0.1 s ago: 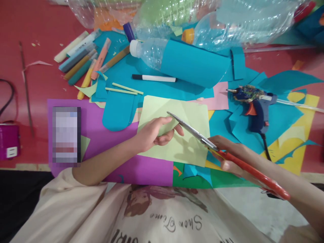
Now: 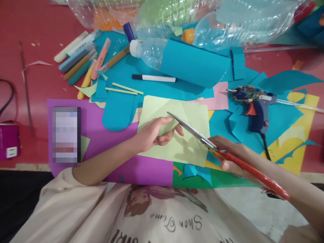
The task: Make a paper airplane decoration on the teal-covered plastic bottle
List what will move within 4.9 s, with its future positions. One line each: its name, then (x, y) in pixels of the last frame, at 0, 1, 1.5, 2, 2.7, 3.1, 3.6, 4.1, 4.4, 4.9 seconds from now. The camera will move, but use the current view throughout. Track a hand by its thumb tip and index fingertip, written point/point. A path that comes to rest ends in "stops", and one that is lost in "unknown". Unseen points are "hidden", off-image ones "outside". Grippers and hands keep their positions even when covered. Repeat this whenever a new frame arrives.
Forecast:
scissors with red and yellow handles: (214, 146) (183, 97) (186, 96) stops
light green paper strip: (174, 122) (169, 121) (176, 116) (181, 114) (181, 118) (181, 113) (175, 107) (183, 99) (185, 99) (177, 111)
left hand: (173, 118)/(180, 136) (173, 118)/(177, 127) (179, 120)/(182, 119) (177, 125)/(172, 118) (170, 125)/(175, 128) (174, 123)/(175, 122) (176, 120)/(173, 115) (179, 128)/(179, 128) (181, 136)/(181, 137) (175, 123)/(177, 107)
right hand: (218, 162)/(203, 150) (190, 104)/(184, 99) (181, 108)/(183, 112) (181, 108)/(190, 107) (188, 103)/(194, 104) (190, 104)/(194, 96) (187, 112)/(177, 112) (195, 105)/(186, 93) (194, 106)/(188, 89) (180, 118)/(178, 96)

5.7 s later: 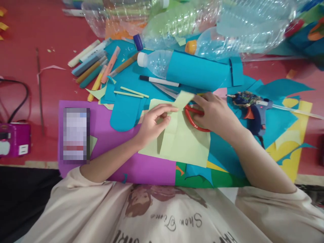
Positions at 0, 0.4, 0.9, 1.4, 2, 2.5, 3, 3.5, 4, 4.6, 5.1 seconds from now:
scissors with red and yellow handles: (191, 103) (226, 113) (231, 133) (216, 134) (215, 133) (215, 133) (215, 134) (216, 134) (205, 119) (194, 105) (197, 105)
light green paper strip: (172, 123) (169, 122) (172, 126) (175, 133) (178, 135) (178, 135) (177, 136) (176, 136) (173, 129) (170, 123) (166, 105)
left hand: (173, 116)/(178, 112) (170, 121)/(174, 113) (171, 124)/(178, 116) (172, 130)/(184, 122) (173, 133)/(184, 123) (173, 134)/(184, 123) (173, 133)/(184, 123) (174, 133)/(185, 123) (171, 128)/(180, 115) (169, 121)/(174, 109) (169, 118)/(171, 104)
right hand: (195, 112)/(186, 97) (221, 126)/(216, 111) (229, 150)/(229, 136) (213, 148)/(211, 132) (215, 148)/(210, 132) (215, 149)/(210, 130) (216, 148)/(211, 132) (215, 144)/(211, 131) unknown

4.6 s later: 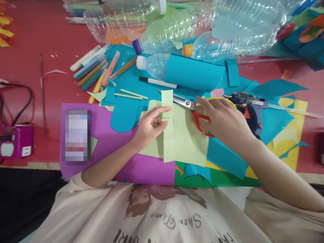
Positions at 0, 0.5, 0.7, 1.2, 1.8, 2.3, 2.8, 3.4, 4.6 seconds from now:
light green paper strip: (169, 124) (165, 106) (166, 103) (163, 105) (165, 119) stops
short light green paper piece: hidden (172, 148) (172, 137) (176, 122) (183, 122) (180, 119) stops
left hand: (168, 122)/(172, 110) (168, 119)/(169, 105) (168, 120)/(171, 108) (166, 122)/(167, 105) (161, 136)/(168, 125) (166, 129)/(171, 123) (168, 131)/(174, 124) (167, 132)/(175, 124) (166, 132)/(176, 130)
right hand: (201, 116)/(196, 100) (176, 137)/(165, 132) (173, 140)/(169, 136) (180, 127)/(179, 115) (186, 130)/(176, 125) (183, 130)/(175, 125) (181, 129)/(171, 124) (179, 129)/(171, 123) (181, 129)/(173, 122)

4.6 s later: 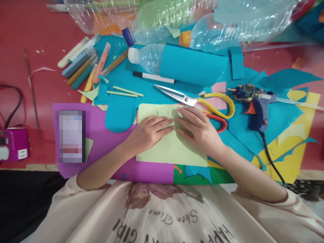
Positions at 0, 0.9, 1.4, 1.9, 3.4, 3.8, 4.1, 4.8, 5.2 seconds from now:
right hand: (179, 127)/(171, 120) (174, 128)/(171, 121) stops

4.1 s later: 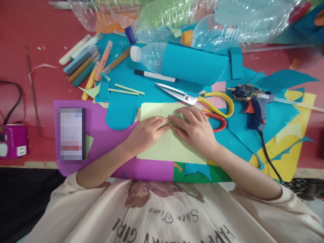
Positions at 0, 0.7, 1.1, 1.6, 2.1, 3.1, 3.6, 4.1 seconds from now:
white marker with black tip: (156, 76) (156, 76) (156, 76) (147, 74) (130, 58) (192, 79) (235, 106) (184, 122)
black marker cap: (139, 72) (139, 72) (139, 72) (139, 72) (119, 55) (179, 78) (176, 84) (176, 84)
right hand: (173, 125)/(169, 118) (173, 125)/(169, 118) (172, 125)/(168, 118) (156, 83)/(148, 84) (129, 64)/(125, 61) (179, 80)/(190, 80) (234, 90)/(217, 89) (179, 121)/(172, 121)

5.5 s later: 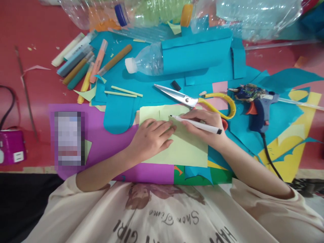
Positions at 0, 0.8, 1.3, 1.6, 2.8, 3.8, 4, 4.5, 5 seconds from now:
white marker with black tip: (197, 125) (198, 124) (202, 123) (197, 124) (205, 123) (209, 123) (209, 123) (194, 122) (185, 123)
right hand: (181, 122)/(179, 122) (182, 121)/(179, 121) (185, 118)/(183, 120) (182, 121)/(179, 121) (189, 117)/(190, 122) (192, 117)/(195, 123) (192, 117)/(195, 123) (183, 122)/(179, 119) (178, 125)/(177, 124)

